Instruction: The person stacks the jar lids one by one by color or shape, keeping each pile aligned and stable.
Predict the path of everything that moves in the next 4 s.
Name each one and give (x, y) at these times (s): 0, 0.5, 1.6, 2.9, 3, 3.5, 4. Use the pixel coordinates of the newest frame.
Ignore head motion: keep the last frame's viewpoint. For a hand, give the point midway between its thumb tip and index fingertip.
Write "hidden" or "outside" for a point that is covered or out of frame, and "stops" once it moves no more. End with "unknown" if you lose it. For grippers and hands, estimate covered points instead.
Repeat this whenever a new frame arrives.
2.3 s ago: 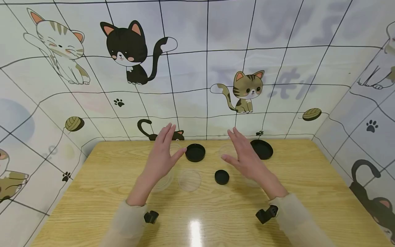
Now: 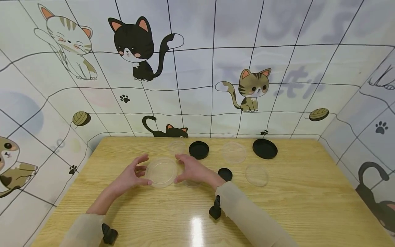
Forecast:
large clear plastic lid: (162, 172) (163, 173) (163, 173) (190, 192) (194, 195) (204, 209) (205, 209)
left hand: (152, 169) (152, 170) (153, 174) (178, 192) (182, 195) (192, 208) (193, 208)
right hand: (177, 168) (178, 170) (177, 171) (205, 191) (210, 194) (221, 206) (221, 207)

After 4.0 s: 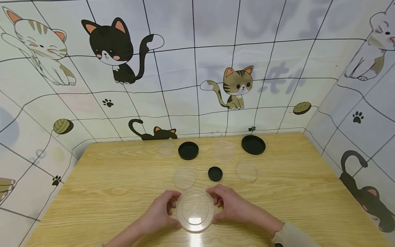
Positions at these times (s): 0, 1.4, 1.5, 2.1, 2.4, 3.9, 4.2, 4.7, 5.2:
medium clear plastic lid: (223, 151) (223, 151) (223, 151) (223, 151) (223, 151) (223, 152) (223, 152) (223, 150) (217, 157)
left hand: (183, 210) (189, 177) (195, 170) (213, 148) (215, 149) (217, 154) (218, 154) (217, 151) (209, 159)
right hand: (211, 206) (218, 172) (223, 165) (238, 147) (238, 147) (233, 153) (233, 153) (234, 151) (229, 159)

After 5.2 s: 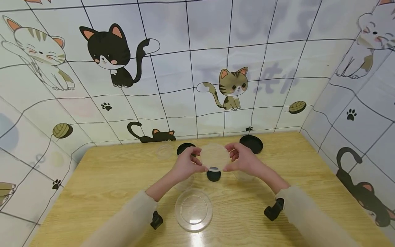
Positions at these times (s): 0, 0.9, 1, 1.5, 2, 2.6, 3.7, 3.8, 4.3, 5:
medium clear plastic lid: (214, 157) (192, 198) (191, 202) (190, 206) (191, 206) stops
left hand: (207, 159) (183, 203) (183, 206) (183, 212) (184, 212) (184, 212) (181, 187) (181, 183) (174, 178) (176, 180)
right hand: (227, 159) (204, 197) (203, 199) (202, 204) (202, 205) (202, 204) (204, 179) (203, 176) (196, 167) (194, 172)

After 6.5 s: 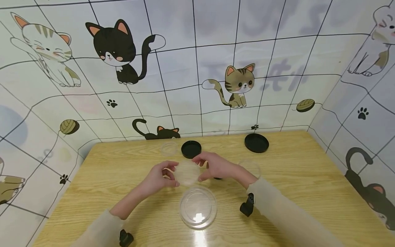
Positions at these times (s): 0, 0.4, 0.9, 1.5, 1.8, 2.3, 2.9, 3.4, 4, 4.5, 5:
small clear plastic lid: (187, 173) (189, 187) (192, 199) (193, 206) (194, 206) stops
left hand: (181, 175) (182, 188) (185, 201) (187, 208) (187, 208) (188, 207) (188, 207) (188, 205) (195, 194) (218, 176) (237, 158)
right hand: (198, 171) (200, 185) (203, 198) (203, 205) (204, 204) (204, 204) (204, 203) (205, 202) (216, 191) (237, 182) (261, 174)

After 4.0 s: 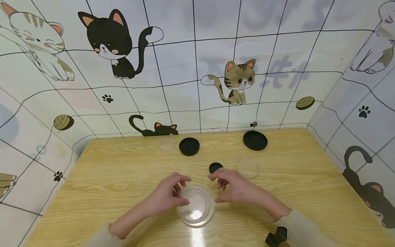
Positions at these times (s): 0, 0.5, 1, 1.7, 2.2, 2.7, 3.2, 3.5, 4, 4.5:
small clear plastic lid: (248, 167) (248, 167) (248, 167) (248, 167) (248, 167) (250, 167) (251, 167) (252, 165) (237, 172) (216, 180)
left hand: (193, 192) (216, 175) (236, 156) (244, 156) (244, 160) (245, 164) (247, 163) (246, 162) (231, 169) (210, 180)
right hand: (215, 189) (236, 181) (260, 172) (267, 170) (262, 169) (261, 170) (262, 169) (264, 167) (250, 173) (228, 182)

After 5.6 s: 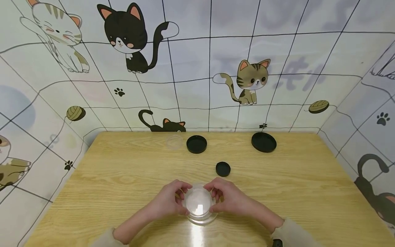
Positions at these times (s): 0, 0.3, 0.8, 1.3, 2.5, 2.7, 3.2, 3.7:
left hand: (192, 201) (192, 202) (192, 203) (192, 200) (171, 144) (170, 141) stops
right hand: (209, 200) (208, 201) (208, 201) (208, 199) (186, 143) (186, 141) (183, 141) (181, 140)

